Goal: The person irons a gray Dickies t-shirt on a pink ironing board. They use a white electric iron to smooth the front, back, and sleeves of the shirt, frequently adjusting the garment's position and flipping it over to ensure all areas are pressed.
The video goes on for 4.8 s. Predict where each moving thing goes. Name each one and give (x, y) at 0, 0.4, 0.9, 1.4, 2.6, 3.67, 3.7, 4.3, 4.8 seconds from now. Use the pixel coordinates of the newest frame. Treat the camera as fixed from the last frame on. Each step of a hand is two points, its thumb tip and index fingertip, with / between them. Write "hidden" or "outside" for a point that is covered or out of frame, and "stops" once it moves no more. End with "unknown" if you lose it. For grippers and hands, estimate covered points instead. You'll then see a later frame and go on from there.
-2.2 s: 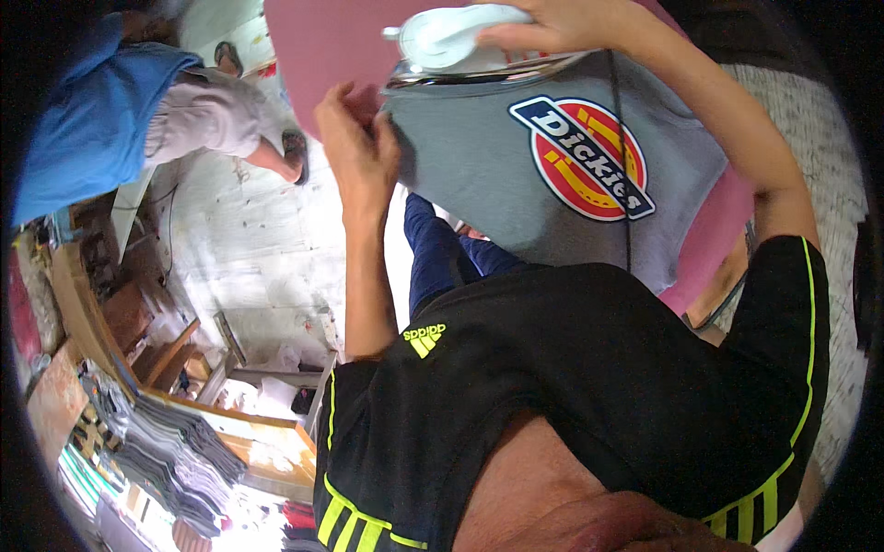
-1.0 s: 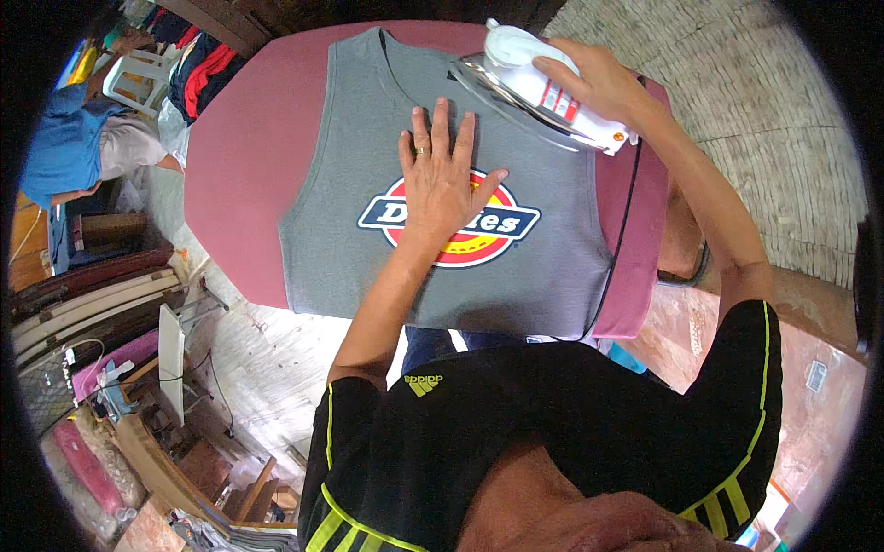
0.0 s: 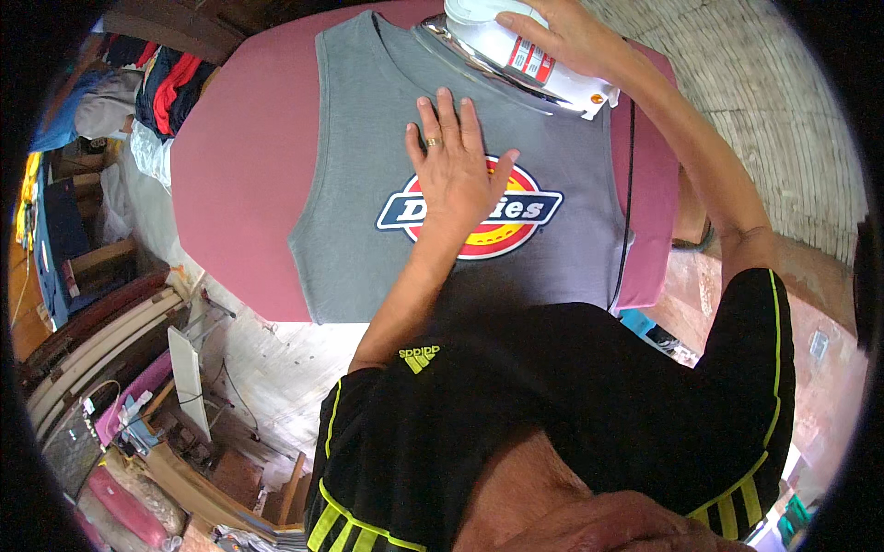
white electric iron: (518, 55) (562, 106) (508, 92) (490, 92) (600, 99) (620, 297) (614, 296) (441, 318) (405, 318)
left hand: (510, 151)/(464, 101) (389, 88)/(358, 56) (366, 88)/(361, 55) (367, 88)/(369, 57) (500, 154)/(499, 101) (481, 147)/(465, 94) (478, 148)/(455, 96) (321, 235)/(307, 201) (299, 239)/(297, 210)
right hand: (506, 25)/(523, 21) (575, 99)/(582, 80) (523, 95)/(530, 70) (493, 92)/(500, 67) (617, 39)/(622, 49) (633, 312)/(647, 289) (631, 310)/(643, 287) (443, 351)/(457, 321) (405, 349)/(422, 322)

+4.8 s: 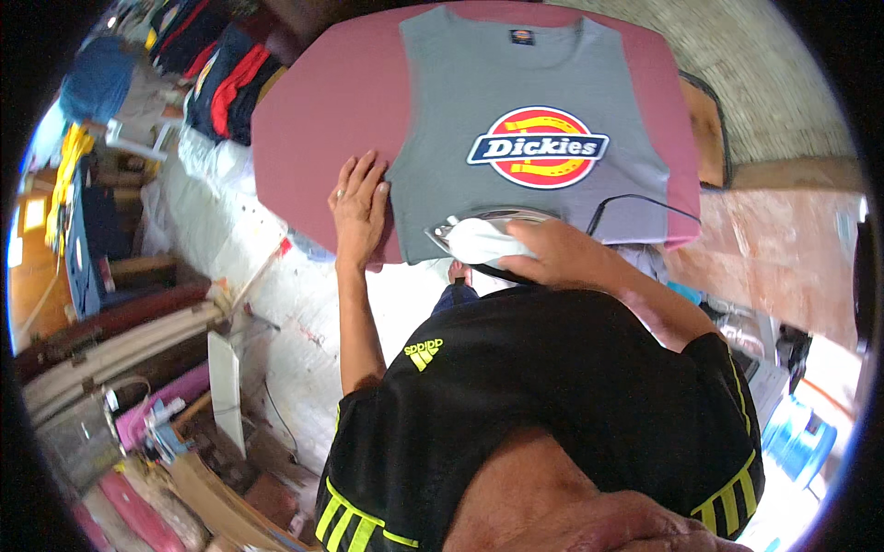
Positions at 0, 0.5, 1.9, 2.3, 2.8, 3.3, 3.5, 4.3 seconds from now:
white electric iron: (495, 243) (722, 192) (719, 153) stops
gray Dickies sleeveless shirt: (535, 166) (532, 171) (555, 180) (639, 362) (640, 349) (649, 314) (617, 310) (617, 299)
left hand: (386, 186)/(383, 164) (458, 64)/(442, 36) (393, 213)/(388, 216) (414, 268)/(408, 248) (607, 247)/(612, 243) (589, 252)/(596, 253) (554, 257)/(559, 257) (559, 302)/(577, 286)
right hand: (502, 261)/(511, 242) (740, 167)/(733, 176) (668, 202)/(668, 202) (687, 399)/(692, 396) (678, 394)/(681, 388) (646, 379)/(648, 376) (614, 368)/(617, 366) (613, 337)/(626, 326)

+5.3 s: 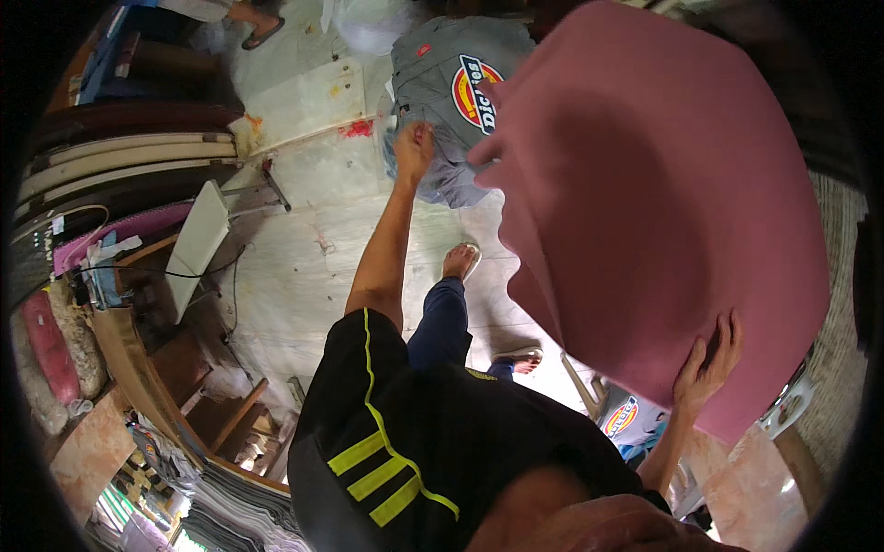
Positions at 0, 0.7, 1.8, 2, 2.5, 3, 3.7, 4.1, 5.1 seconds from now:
gray Dickies sleeveless shirt: (453, 90) (455, 101) (424, 241) (448, 502) outside hidden (694, 315) (739, 319) (748, 417)
left hand: (431, 124)/(427, 127) (436, 148)/(422, 147) (444, 307)/(438, 270) (465, 500)/(458, 493) unknown
right hand: (705, 334)/(724, 314) (706, 342)/(726, 322) (683, 334)/(705, 317) (569, 406)/(619, 382) (550, 431)/(595, 397) (782, 505)/(788, 503) (690, 411)/(712, 402) (740, 370)/(757, 359) (776, 436)/(781, 436)

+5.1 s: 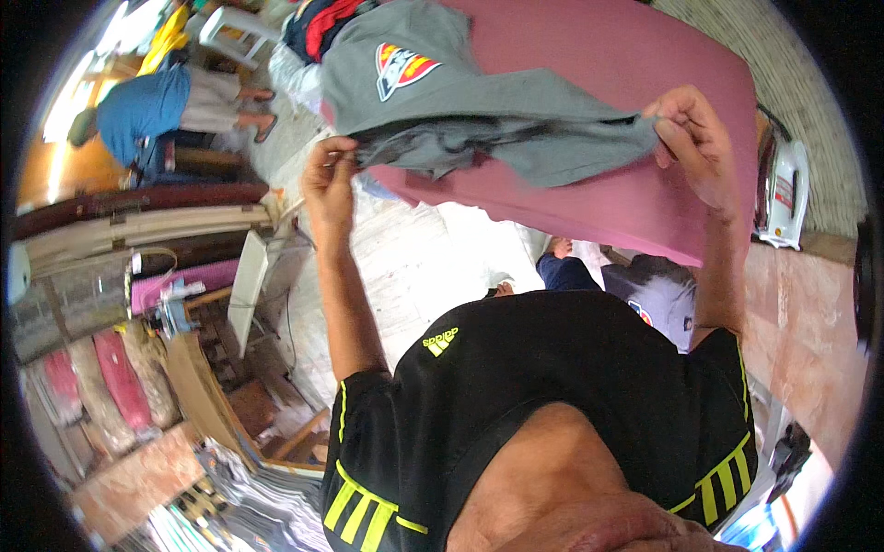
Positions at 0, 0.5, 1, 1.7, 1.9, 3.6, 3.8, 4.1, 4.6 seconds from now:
gray Dickies sleeveless shirt: (463, 110) (292, 266) (238, 298) (237, 362) (334, 309) (521, 83) (521, 96) (533, 90) (574, 105)
left hand: (349, 156)/(354, 146) (268, 321)/(251, 314) (200, 430)/(190, 420) (185, 478)/(184, 478) (348, 414)/(350, 412) (616, 199)/(627, 173) (612, 208)/(625, 172) (613, 199)/(634, 164) (698, 255)/(723, 222)
right hand: (654, 135)/(657, 128) (369, 118)/(305, 112) unknown

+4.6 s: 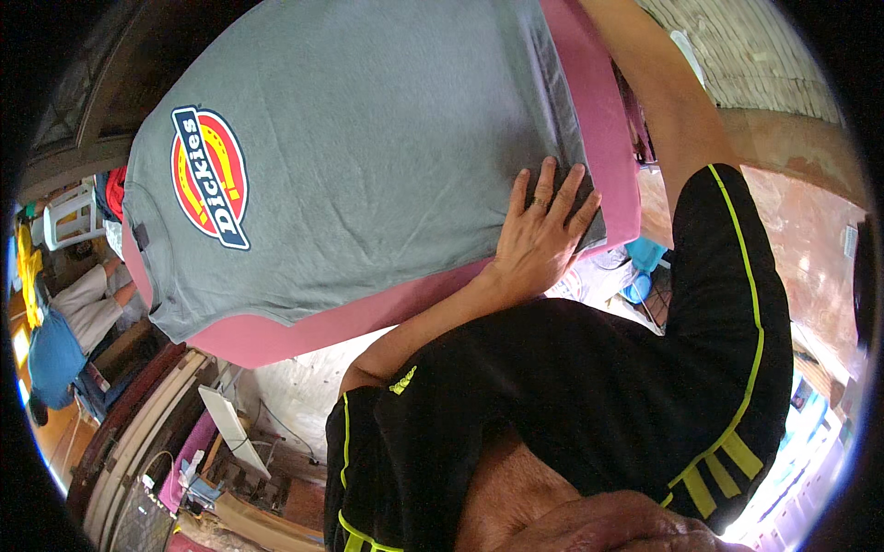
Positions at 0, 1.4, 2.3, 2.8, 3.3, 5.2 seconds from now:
gray Dickies sleeveless shirt: (352, 166) (334, 193) (342, 164) (328, 168) (304, 174) (343, 160)
left hand: (577, 242)/(594, 194) (307, 298)/(287, 295) (308, 295)/(290, 286) (198, 300)/(188, 303) (172, 293)/(172, 299) (297, 124)/(263, 85)
right hand: outside (589, 185)/(604, 170) (588, 190)/(596, 169) (470, 180)/(450, 152) (300, 283)/(280, 281) (426, 32)/outside

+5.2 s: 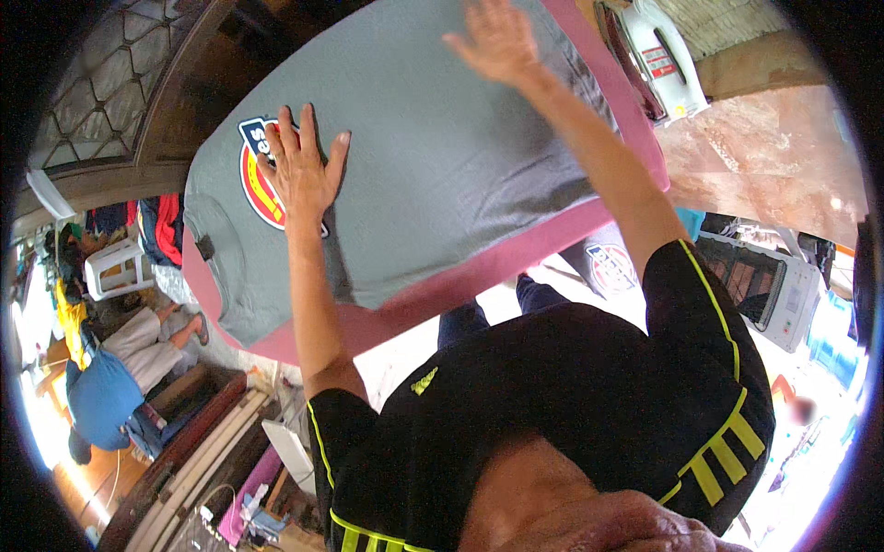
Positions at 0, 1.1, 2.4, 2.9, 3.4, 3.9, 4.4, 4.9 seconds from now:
white electric iron: (655, 62) (655, 62) (650, 62) (604, 64) (682, 81) (720, 196) (721, 239) (556, 65)
gray Dickies sleeveless shirt: (394, 166) (394, 178) (415, 148) (410, 147) (434, 136) (461, 97) (472, 116) (406, 146)
left hand: (347, 138)/(309, 108) (394, 260)/(358, 246) (606, 220)/(619, 181) (602, 216)/(613, 185) (599, 219)/(614, 188) (618, 126)/(626, 111) (580, 142)/(572, 93) (573, 209)/(570, 171)
right hand: (442, 45)/(461, 7) (428, 195)/(404, 158) (655, 36)/(661, 50) (609, 41)/(607, 29) (698, 66)/(692, 65) (734, 200)/(734, 198) (721, 243)/(712, 239) (551, 43)/(561, 30)

